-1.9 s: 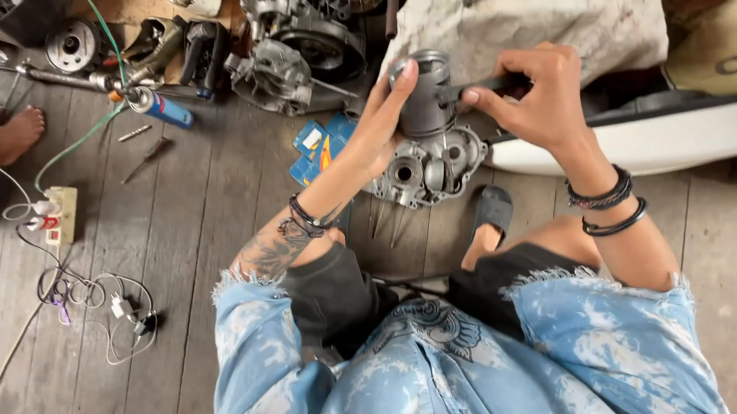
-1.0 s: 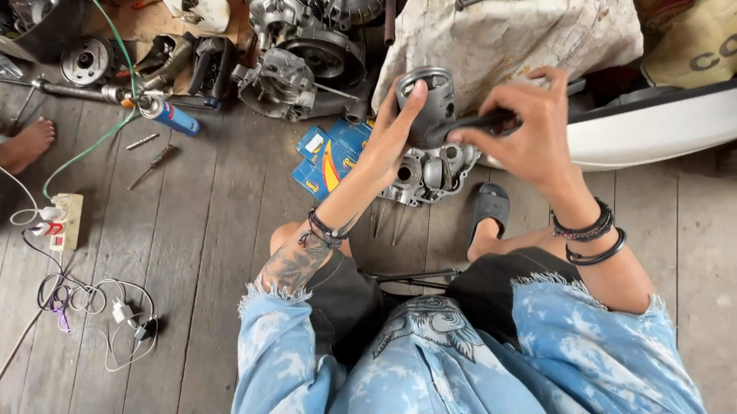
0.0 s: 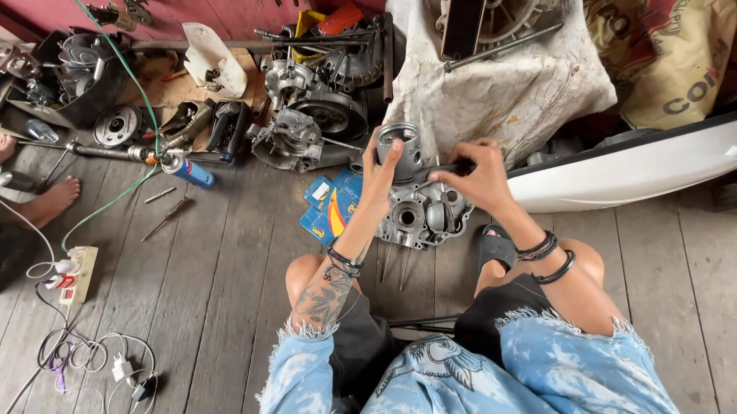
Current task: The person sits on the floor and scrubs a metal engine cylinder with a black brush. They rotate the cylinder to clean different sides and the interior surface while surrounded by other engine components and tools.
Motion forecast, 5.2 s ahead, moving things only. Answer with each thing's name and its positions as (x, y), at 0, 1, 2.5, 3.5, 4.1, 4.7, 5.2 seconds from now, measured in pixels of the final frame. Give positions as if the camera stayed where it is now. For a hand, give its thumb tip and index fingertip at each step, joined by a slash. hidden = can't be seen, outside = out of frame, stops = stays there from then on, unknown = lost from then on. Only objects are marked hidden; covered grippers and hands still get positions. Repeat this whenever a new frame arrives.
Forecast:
silver metal cylindrical piston: (401, 152) (395, 135) (408, 154) (415, 163) (415, 152) (412, 144) (417, 151)
black long-handled brush: (458, 168) (447, 168) (476, 146) (481, 147) (473, 150) (488, 137) (476, 144)
left hand: (403, 140)/(384, 130) (389, 132)/(384, 109) (385, 129)/(423, 135) (406, 136)/(431, 158) (404, 131)/(413, 138) (413, 139)/(415, 123) (424, 150)/(429, 132)
right hand: (428, 179)/(450, 167) (425, 159)/(444, 179) (444, 163)/(453, 155) (442, 164)/(449, 165) (433, 169)/(440, 164) (455, 147)/(466, 144) (448, 167)/(461, 148)

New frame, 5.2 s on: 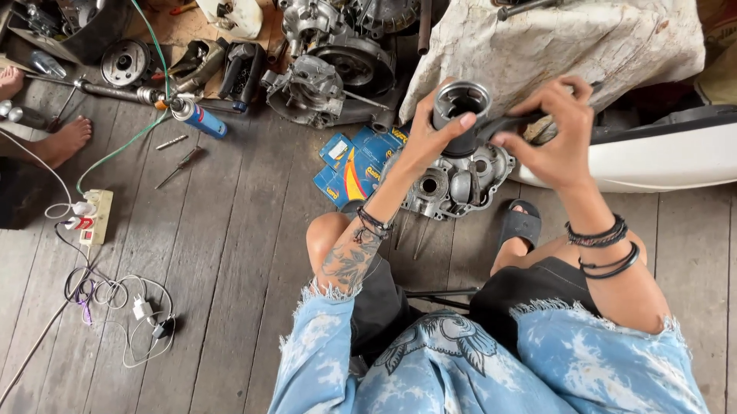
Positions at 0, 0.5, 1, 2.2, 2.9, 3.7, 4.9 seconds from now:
silver metal cylindrical piston: (461, 117) (459, 119) (459, 120) (451, 107) (445, 109) (443, 109) (450, 118)
black long-handled brush: (536, 114) (531, 117) (533, 116) (527, 115) (520, 124) (513, 127) (509, 131)
left hand: (471, 117)/(478, 95) (472, 119)/(475, 102) (463, 109)/(476, 96) (448, 104)/(453, 76) (443, 92)/(428, 84) (444, 86)/(424, 85) (463, 80)/(437, 85)
right hand: (497, 140)/(513, 117) (490, 145)/(508, 122) (477, 144)/(506, 121) (469, 141)/(499, 121) (465, 149)/(492, 127) (459, 147)/(486, 132) (455, 153)/(482, 139)

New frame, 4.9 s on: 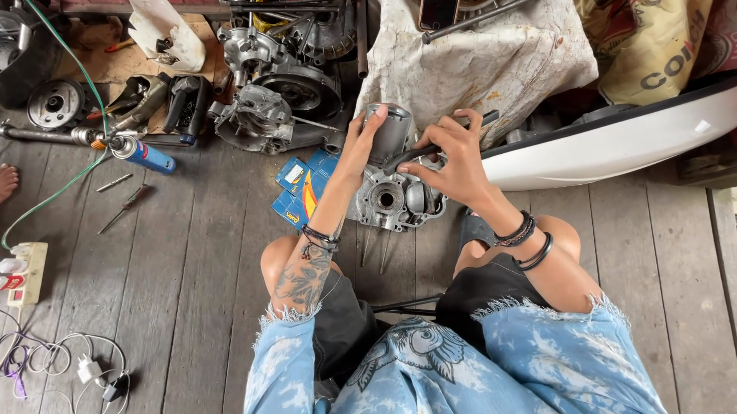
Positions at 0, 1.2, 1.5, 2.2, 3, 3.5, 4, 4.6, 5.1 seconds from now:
black long-handled brush: (441, 141) (456, 134) (467, 126) (456, 132) (450, 140) (466, 128) (467, 129) (445, 148) (452, 144)
left hand: (392, 99)/(374, 106) (385, 108)/(392, 97) (388, 120)/(371, 109) (382, 110)/(367, 105) (387, 110)/(367, 110) (391, 116)/(375, 114) (385, 122)/(381, 108) (380, 112)/(367, 110) (386, 116)/(375, 111)
right hand: (396, 166)/(418, 151) (403, 153)/(430, 135) (418, 144)/(446, 128) (403, 151)/(430, 135) (398, 166)/(424, 146) (420, 142)/(447, 126) (421, 147)/(445, 130) (398, 171)/(422, 153) (403, 165)/(428, 145)

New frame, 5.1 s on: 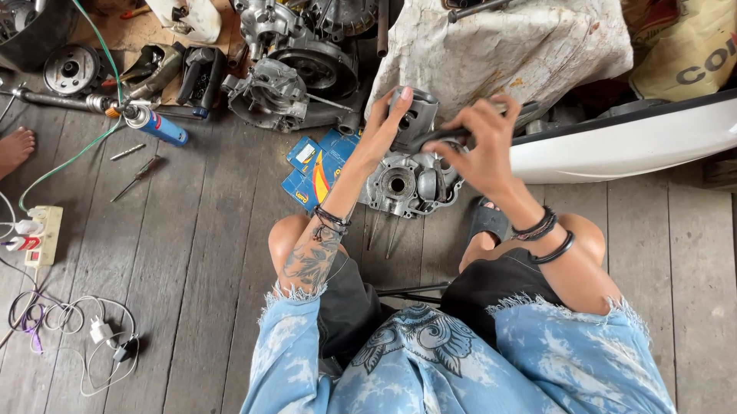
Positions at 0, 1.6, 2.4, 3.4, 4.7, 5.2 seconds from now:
silver metal cylindrical piston: (412, 120) (412, 115) (405, 113) (400, 113) (405, 115) (400, 109)
black long-handled brush: (472, 129) hidden (463, 140) (467, 136) (472, 124) (458, 144)
left hand: (405, 95)/(394, 90) (391, 100)/(385, 102) (391, 93)/(403, 98) (399, 99)/(381, 96) (388, 91)/(405, 93) (375, 88)/(395, 95)

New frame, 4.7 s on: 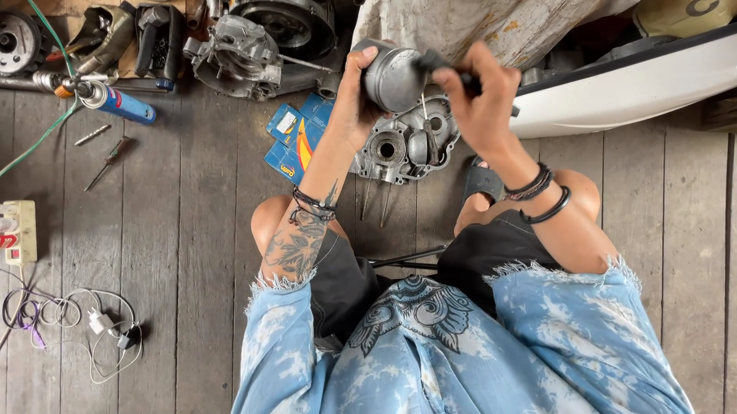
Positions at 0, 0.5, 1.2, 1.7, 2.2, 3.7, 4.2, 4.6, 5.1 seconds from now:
black long-handled brush: (466, 83) (452, 107) (463, 83) (455, 98) (449, 108) (469, 83) (477, 82) (473, 86) (468, 93)
left hand: (369, 50)/(389, 50) (354, 47)/(377, 53) (361, 49)/(381, 51) (373, 54)/(367, 60) (375, 58)/(362, 60) (382, 65)/(384, 42) (389, 70)/(384, 49) (393, 77)/(380, 44) (396, 79)/(385, 47)
right hand: (436, 72)/(465, 89) (418, 99)/(440, 106) (433, 70)/(461, 89) (421, 90)/(443, 100) (416, 97)/(437, 104) (434, 74)/(456, 89) (444, 69)/(467, 88) (442, 79)/(461, 92) (439, 89)/(460, 100)

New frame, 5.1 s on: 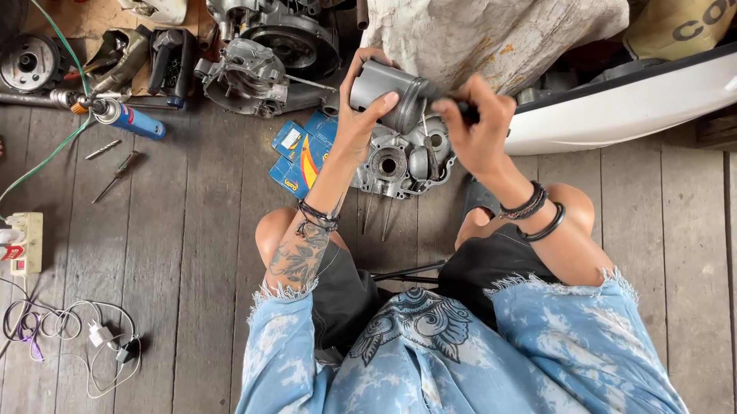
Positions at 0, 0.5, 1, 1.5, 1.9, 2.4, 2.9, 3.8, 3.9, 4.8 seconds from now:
silver metal cylindrical piston: (388, 94) (381, 91) (373, 89) (369, 89) (365, 90) (371, 92) (381, 96) stops
black long-handled brush: (464, 109) (454, 128) (443, 133) (440, 132) (441, 129) (454, 107) (465, 105) (463, 105) (461, 108) (460, 116)
left hand: (396, 95)/(386, 67) (382, 90)/(375, 63) (369, 85)/(368, 58) (356, 85)/(364, 58) (350, 83)/(360, 57) (356, 88)/(364, 60) (375, 94)/(378, 66) (379, 97)/(378, 64) (383, 97)/(381, 66) (389, 98)/(381, 66)
right hand: (437, 105)/(457, 116) (423, 123)/(444, 126) (411, 134)/(438, 136) (413, 135)/(432, 136) (414, 130)/(440, 132) (428, 106)/(449, 116) (437, 97)/(459, 111) (434, 100)/(454, 112) (435, 101)/(455, 112) (431, 112)/(452, 118)

